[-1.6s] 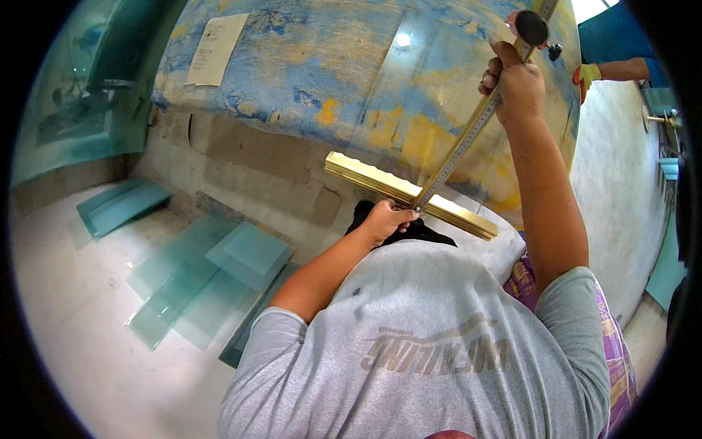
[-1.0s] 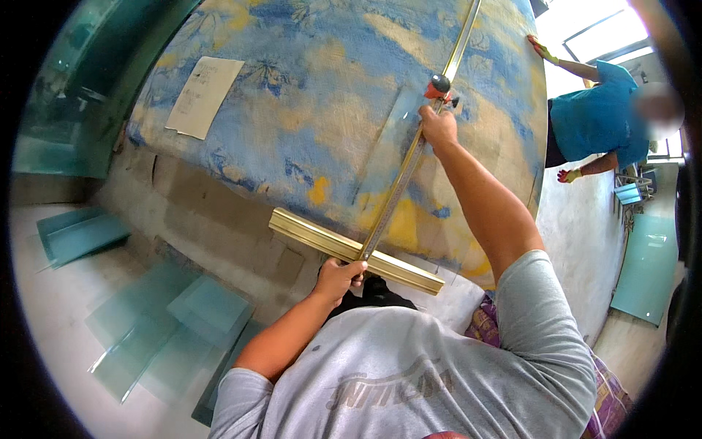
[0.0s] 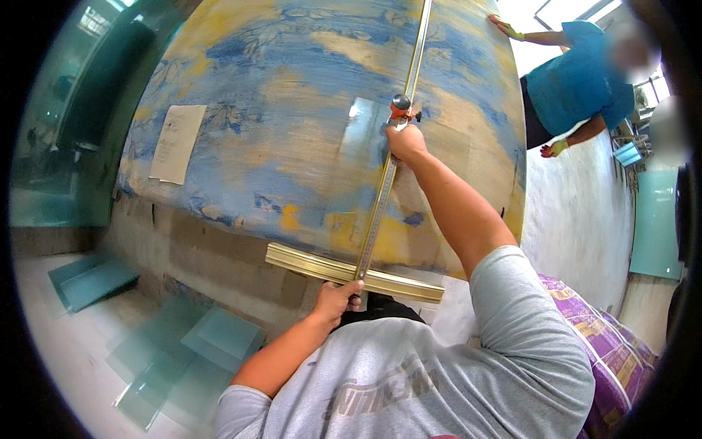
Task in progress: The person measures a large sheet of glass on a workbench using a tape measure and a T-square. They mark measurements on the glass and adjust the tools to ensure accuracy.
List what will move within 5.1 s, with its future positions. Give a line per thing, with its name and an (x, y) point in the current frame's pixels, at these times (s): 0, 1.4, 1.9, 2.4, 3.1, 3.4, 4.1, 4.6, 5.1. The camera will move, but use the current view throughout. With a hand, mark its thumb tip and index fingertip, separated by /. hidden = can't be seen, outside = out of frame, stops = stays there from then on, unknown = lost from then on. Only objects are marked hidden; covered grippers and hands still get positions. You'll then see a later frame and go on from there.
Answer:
gold T-square glass cutter with orange slider: (391, 165) (529, 312) outside (221, 363) (295, 295) (302, 291) (284, 305) (283, 299) (292, 291)
left hand: (360, 283)/(358, 290) (412, 380)/(396, 368) (228, 417)/(294, 419) (214, 368)/(282, 388) (290, 309)/(321, 318) (300, 305)/(327, 319) (285, 317)/(313, 331) (291, 314)/(313, 328) (300, 310)/(320, 320)
right hand: (390, 129)/(398, 138) (586, 274)/(588, 254) unknown

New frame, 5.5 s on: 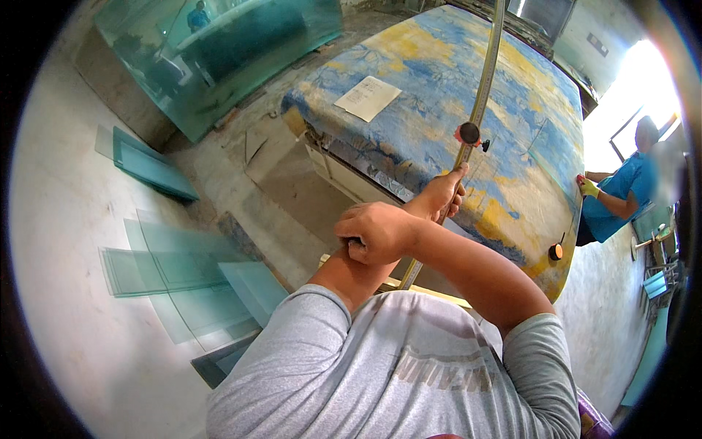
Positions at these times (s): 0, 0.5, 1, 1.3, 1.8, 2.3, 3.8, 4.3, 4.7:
gold T-square glass cutter with orange slider: (464, 154) (461, 155) (470, 154) (482, 162) (519, 197) (499, 211) (483, 283) (507, 273) (546, 264)
left hand: (463, 165)/(460, 192) (449, 161)/(458, 192) (461, 158)/(473, 173) (491, 183)/(479, 198) (529, 225)/(512, 225) (511, 233)/(498, 225) (487, 301)/(475, 303) (506, 292)/(501, 294) (546, 283)/(541, 283)
right hand: (354, 247)/(353, 238) (495, 147)/(495, 157) (494, 134)/(492, 157) (513, 134)/(507, 150) (565, 171)/(545, 167) (548, 177)/(525, 171) (492, 352)/(493, 349) (527, 374)/(523, 374) (542, 366)/(537, 368)

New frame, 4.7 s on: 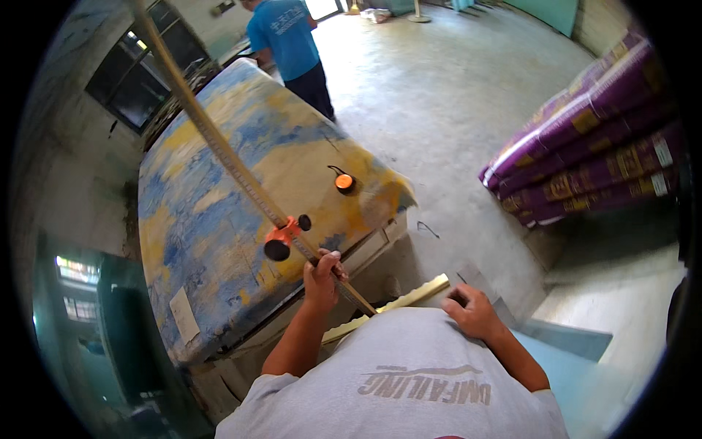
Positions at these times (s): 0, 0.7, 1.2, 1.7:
gold T-square glass cutter with orange slider: (306, 249) (336, 191) (394, 174) (459, 135)
left hand: (333, 254)/(330, 261) (361, 201)/(356, 207) (412, 182)/(413, 198) (471, 145)/(469, 158)
right hand: (445, 304)/(448, 304) (459, 248)/(463, 251) (541, 236)/(538, 239) (593, 217)/(591, 224)

